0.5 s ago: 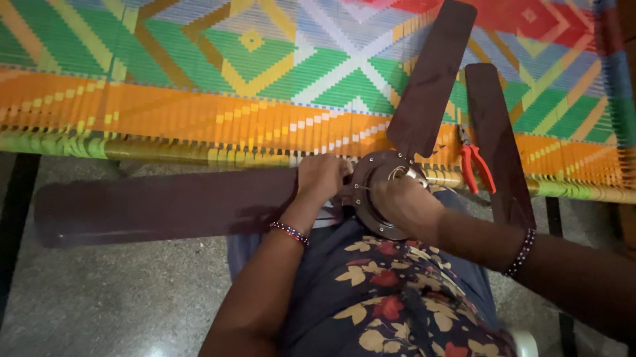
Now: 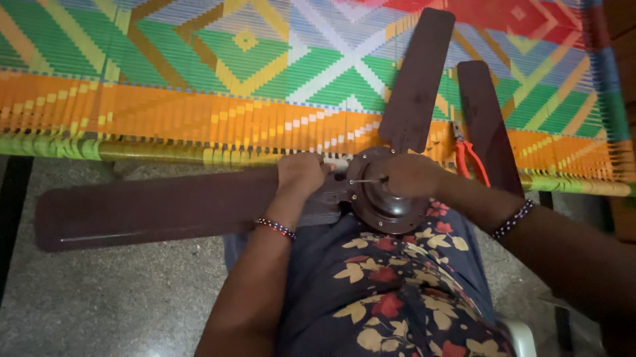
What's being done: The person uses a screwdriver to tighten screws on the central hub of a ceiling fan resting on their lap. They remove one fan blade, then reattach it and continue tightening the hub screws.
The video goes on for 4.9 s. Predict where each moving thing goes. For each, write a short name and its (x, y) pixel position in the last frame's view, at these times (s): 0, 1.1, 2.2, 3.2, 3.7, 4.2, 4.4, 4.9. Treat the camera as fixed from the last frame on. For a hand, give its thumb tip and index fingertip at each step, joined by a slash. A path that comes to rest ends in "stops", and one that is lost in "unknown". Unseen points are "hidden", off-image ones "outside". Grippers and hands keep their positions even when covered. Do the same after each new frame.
brown ceiling fan with two blades: (389, 191) (383, 190) (379, 192) (380, 192) (379, 196) (382, 201) (383, 204) (382, 199)
black-handled screwdriver: (386, 180) (381, 184) (376, 187) (373, 182) (372, 159) (361, 167) (360, 167) (369, 181)
right hand: (381, 187)/(376, 183) (369, 185)/(372, 188) (387, 194)/(377, 195) (365, 185)/(362, 173) (385, 131)/(384, 133) (367, 139)/(373, 164) (359, 136)/(367, 159) (392, 139)/(392, 165)

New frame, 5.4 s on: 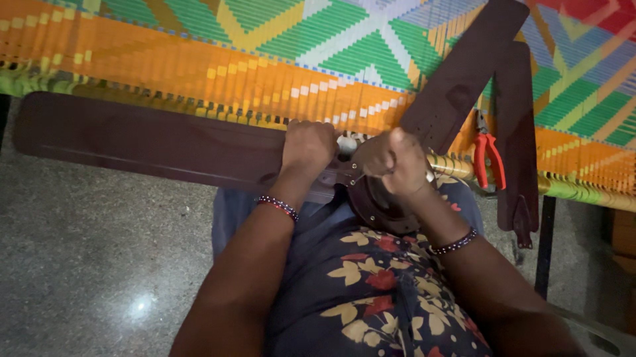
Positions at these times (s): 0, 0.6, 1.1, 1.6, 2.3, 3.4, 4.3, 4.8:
brown ceiling fan with two blades: (388, 188) (387, 185) (385, 188) (381, 185) (371, 184) (363, 172) (365, 183) (365, 182)
black-handled screwdriver: (378, 168) (385, 159) (378, 170) (377, 154) (470, 141) (408, 127) (428, 165) (431, 158)
left hand: (337, 135)/(326, 143) (339, 132)/(326, 140) (335, 135)/(324, 141) (342, 125)/(328, 132) (343, 119)/(328, 121) (320, 165)/(314, 154) (332, 154)/(328, 146) (332, 150)/(322, 143)
right hand: (399, 131)/(393, 164) (419, 128)/(404, 132) (387, 146)/(391, 176) (392, 128)/(381, 137) (484, 143)/(491, 142) (400, 137)/(402, 123) (430, 172)/(429, 165) (423, 164)/(423, 155)

